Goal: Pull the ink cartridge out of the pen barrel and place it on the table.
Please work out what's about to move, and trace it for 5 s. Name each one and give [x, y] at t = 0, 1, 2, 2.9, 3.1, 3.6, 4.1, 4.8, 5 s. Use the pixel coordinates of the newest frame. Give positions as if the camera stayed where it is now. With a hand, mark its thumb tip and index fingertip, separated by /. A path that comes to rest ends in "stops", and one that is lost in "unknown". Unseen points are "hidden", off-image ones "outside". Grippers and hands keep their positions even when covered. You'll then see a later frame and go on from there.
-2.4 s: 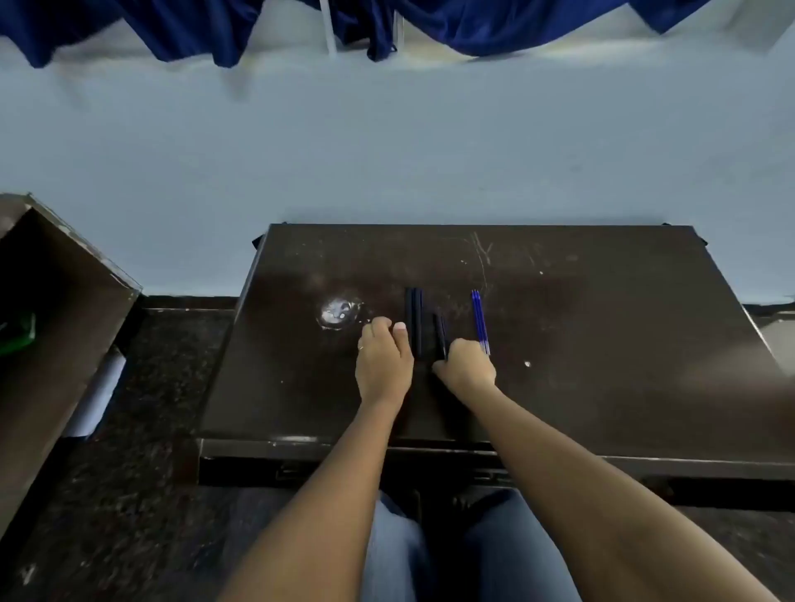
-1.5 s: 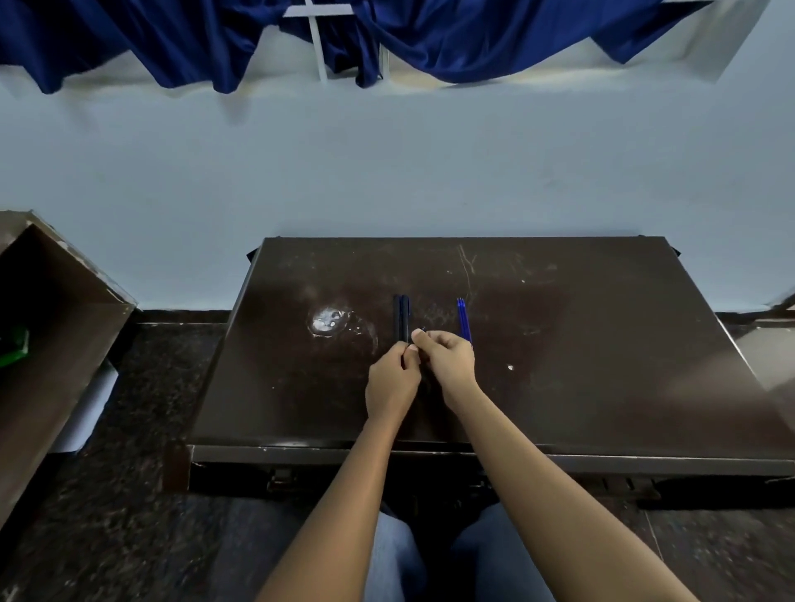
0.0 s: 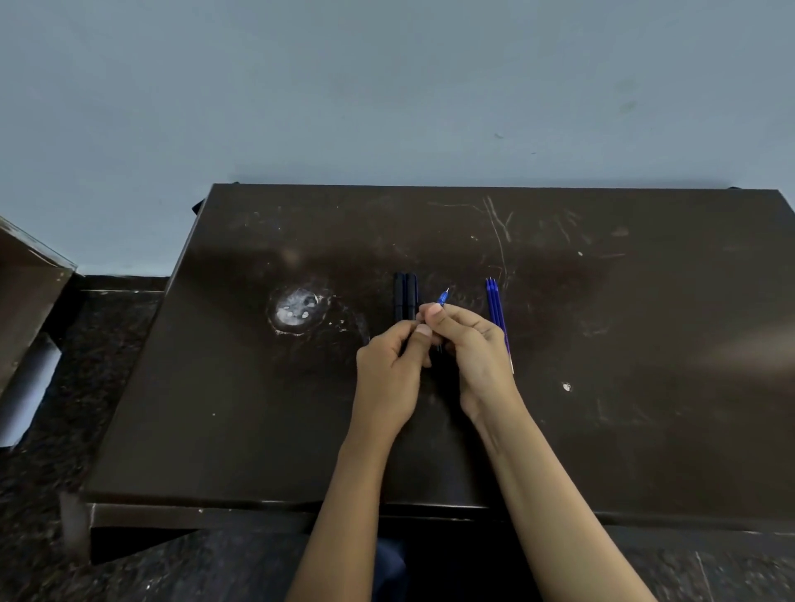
dark pen barrel: [410, 339] [420, 340] [410, 336] [410, 335] [411, 337] [409, 339] [397, 335] [392, 332] [391, 331]
blue-tipped pen grip section: [439, 305] [445, 293] [440, 293] [444, 294] [443, 296] [464, 281] [442, 318] stops
blue ink cartridge: hidden hidden hidden hidden hidden [437, 310] [420, 290] [421, 219] [405, 250]
left hand: [423, 324]/[441, 345] [426, 317]/[450, 336] [425, 317]/[438, 315] [427, 320]/[440, 306] [429, 321]/[439, 311] [424, 324]/[439, 315] [407, 315]/[420, 305] stops
right hand: [426, 310]/[416, 314] [438, 294]/[428, 290] [433, 301]/[432, 285] [438, 293]/[432, 277] [438, 303]/[434, 283] [462, 289]/[454, 269] [444, 324]/[443, 314] [427, 213]/[418, 208] [419, 246]/[406, 245]

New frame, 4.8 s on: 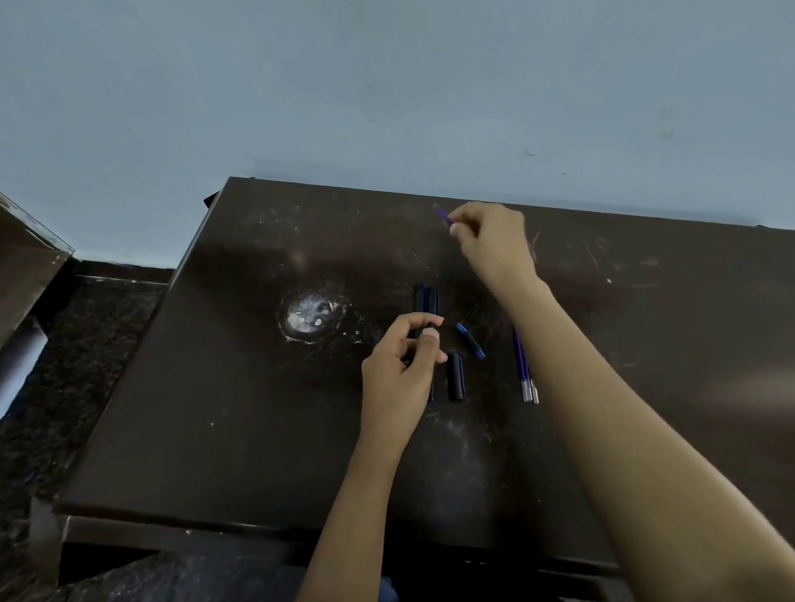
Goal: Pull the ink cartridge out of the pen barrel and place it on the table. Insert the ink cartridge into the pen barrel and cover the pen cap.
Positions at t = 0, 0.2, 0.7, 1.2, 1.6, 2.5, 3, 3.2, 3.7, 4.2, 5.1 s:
blue-tipped pen grip section: [471, 340] [471, 340] [471, 340] [471, 340] [471, 340] [468, 336] [530, 285] [537, 297] [495, 307] [468, 313] [464, 307]
blue ink cartridge: [457, 231] [434, 262] [458, 266] stops
blue ink cartridge: [528, 366] [528, 366] [528, 366] [528, 366] [542, 316] [451, 293] [478, 307] [484, 316] [473, 329] hidden hidden
left hand: [432, 328]/[444, 319] [430, 326]/[444, 316] [431, 325]/[443, 314] [430, 330]/[447, 322] [427, 324]/[443, 318] [427, 318]/[440, 303] [440, 335]/[451, 308] [442, 339]/[455, 311] [448, 341]/[458, 315] [441, 332]/[444, 327] [430, 329]/[437, 330]
right hand: [457, 225]/[447, 219] [443, 259]/[428, 256] [456, 247]/[450, 228] [517, 339]/[525, 354] [535, 303]/[531, 332] [466, 334]/[469, 320] [523, 283]/[522, 275] [530, 294]/[532, 288] [493, 307]/[489, 296] [465, 316]/[461, 302] [459, 307]/[455, 299]

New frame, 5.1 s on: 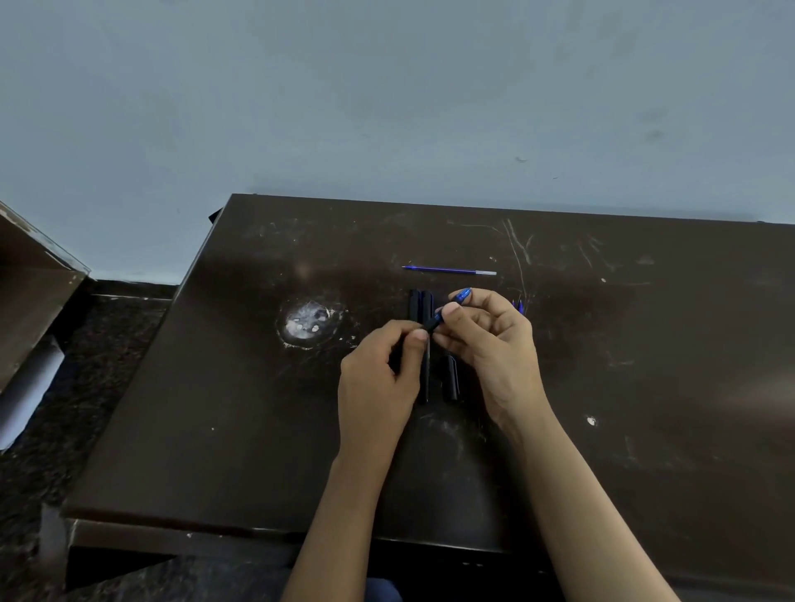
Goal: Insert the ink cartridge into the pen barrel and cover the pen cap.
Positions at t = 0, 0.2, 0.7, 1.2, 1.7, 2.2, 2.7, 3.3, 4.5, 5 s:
dark pen barrel: [404, 349] [405, 348] [410, 356] [397, 352] [404, 348] [407, 352] [401, 343] [402, 345] [433, 345] [471, 378]
dark pen cap: [451, 379] [451, 379] [451, 379] [451, 379] [451, 379] [451, 379] [451, 379] [501, 311] [474, 298] [472, 324]
blue-tipped pen grip section: [451, 307] [454, 306] [468, 328] [457, 317] [456, 312] [455, 311] [450, 310] [452, 316] hidden hidden
left hand: [420, 330]/[428, 331] [425, 330]/[431, 330] [427, 339]/[434, 331] [420, 344]/[417, 327] [422, 331]/[429, 329] [426, 334]/[434, 333] [414, 334]/[420, 321] [417, 342]/[422, 319] [446, 343]/[442, 318] [417, 343]/[422, 335]
right hand: [448, 308]/[445, 300] [449, 308]/[449, 300] [462, 331]/[462, 321] [455, 319]/[454, 313] [452, 316]/[451, 310] [454, 314]/[444, 299] [444, 324]/[451, 315] [507, 309]/[512, 287] [454, 314]/[492, 267] [458, 339]/[473, 328]

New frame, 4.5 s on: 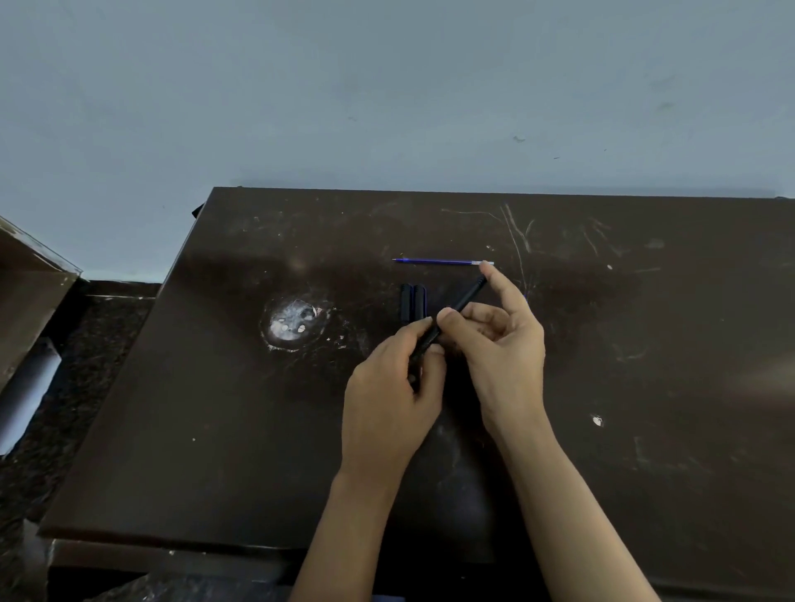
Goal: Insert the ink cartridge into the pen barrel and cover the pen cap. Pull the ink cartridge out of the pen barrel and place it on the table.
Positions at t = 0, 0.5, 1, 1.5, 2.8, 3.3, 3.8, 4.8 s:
dark pen barrel: [422, 345] [466, 377] [473, 364] hidden hidden hidden [474, 371] hidden
dark pen cap: [465, 294] [464, 320] [467, 309] [468, 293] stops
dark pen barrel: hidden [403, 353] [403, 353] [403, 353] [375, 332] [403, 351] [386, 353] [401, 359]
dark pen cap: [405, 303] [405, 303] [405, 303] [405, 303] [381, 279] [442, 312] [479, 298] [444, 373]
blue-tipped pen grip section: hidden hidden hidden hidden hidden hidden [412, 319] [441, 316]
left hand: [435, 343]/[432, 315] [406, 343]/[412, 334] [396, 343]/[405, 335] [390, 341]/[399, 331] [379, 313]/[406, 331] [430, 332]/[439, 352] [400, 325]/[412, 362] [429, 341]/[436, 344]
right hand: [444, 311]/[485, 258] [451, 337]/[467, 323] [473, 339]/[476, 321] [443, 324]/[453, 308] [417, 307]/[420, 290] [439, 301]/[424, 316] [495, 290]/[485, 272] [435, 308]/[436, 311]

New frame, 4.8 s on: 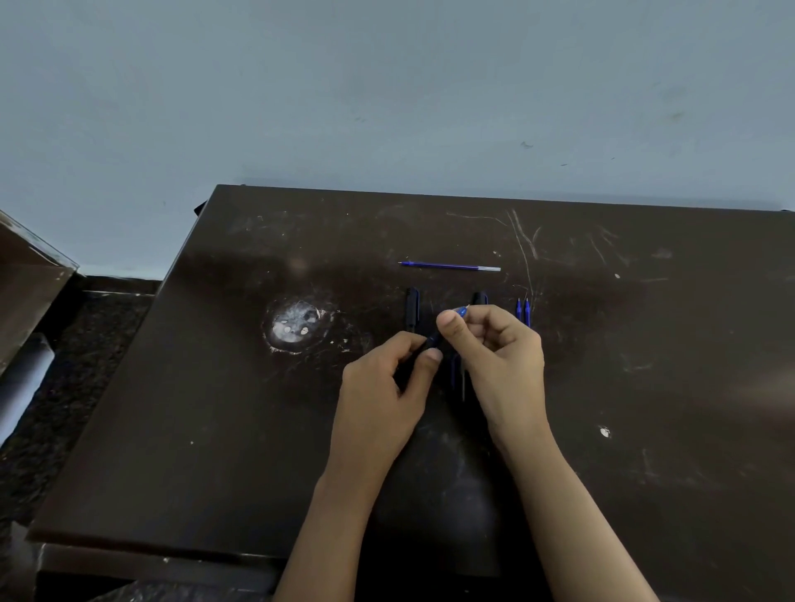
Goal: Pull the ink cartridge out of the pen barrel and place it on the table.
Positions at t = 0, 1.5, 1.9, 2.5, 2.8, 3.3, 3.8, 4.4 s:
left hand: [437, 347]/[444, 351] [425, 343]/[445, 360] [423, 339]/[431, 380] [426, 341]/[447, 349] [432, 334]/[445, 382] [428, 336]/[447, 349] [424, 336]/[444, 346] [427, 338]/[441, 339]
right hand: [444, 314]/[444, 317] [439, 321]/[432, 315] [435, 326]/[421, 322] [440, 322]/[430, 314] [445, 330]/[428, 320] [445, 320]/[440, 292] [445, 313]/[438, 298] [446, 320]/[439, 298]

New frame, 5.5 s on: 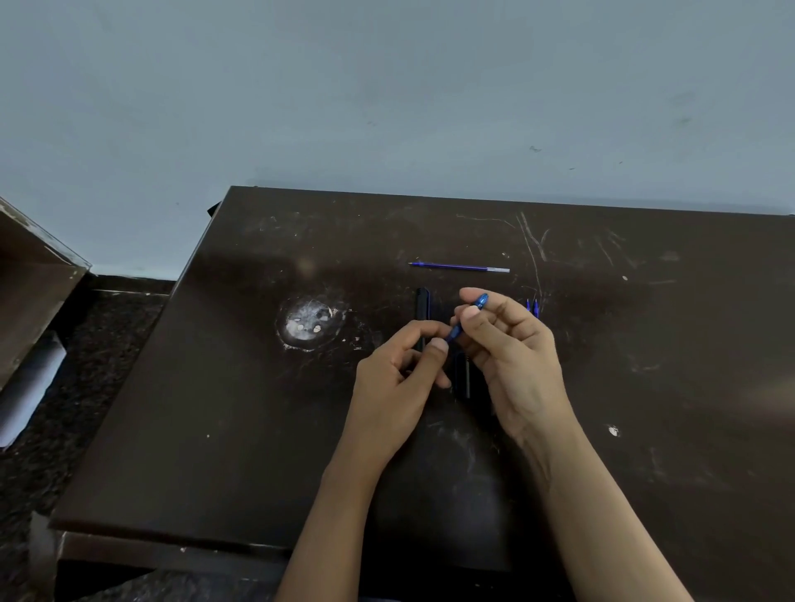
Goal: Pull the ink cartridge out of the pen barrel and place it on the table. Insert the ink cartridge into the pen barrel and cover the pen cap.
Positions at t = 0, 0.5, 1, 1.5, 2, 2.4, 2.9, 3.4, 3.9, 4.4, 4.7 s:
dark pen barrel: [420, 360] [408, 354] [407, 352] [405, 349] [404, 348] [405, 347] [403, 345] [403, 348] [407, 349] [404, 347] [393, 339]
blue-tipped pen grip section: [468, 317] [485, 335] [478, 346] [470, 359] [470, 359] [470, 359] [470, 359] [470, 359] [470, 359] [470, 359] [470, 348]
blue ink cartridge: hidden [443, 315] [439, 314] [488, 223] [437, 255] [455, 260] stops
blue ink cartridge: [529, 305] [529, 305] [529, 305] [529, 305] [529, 305] [529, 305] [531, 350] [547, 324] [497, 277] [455, 297] [421, 287]
blue ink cartridge: [537, 308] [537, 308] [537, 308] [537, 308] [537, 308] [537, 308] [537, 308] [546, 364] [569, 363] [592, 362] [592, 362]
left hand: [442, 340]/[456, 333] [423, 330]/[440, 324] [426, 330]/[440, 326] [422, 329]/[436, 328] [420, 327]/[432, 326] [420, 327]/[432, 325] [415, 326]/[431, 324] [418, 326]/[437, 331] [422, 326]/[451, 335] [417, 320]/[446, 327] [402, 315]/[431, 319]
right hand: [465, 312]/[461, 292] [477, 337]/[483, 319] [457, 323]/[458, 319] [484, 202]/[465, 201] [442, 256]/[432, 256] [459, 236]/[448, 239] [530, 335]/[558, 335] [542, 306]/[555, 322] [516, 271]/[499, 269] [458, 311]/[446, 304] [458, 348]/[473, 343]

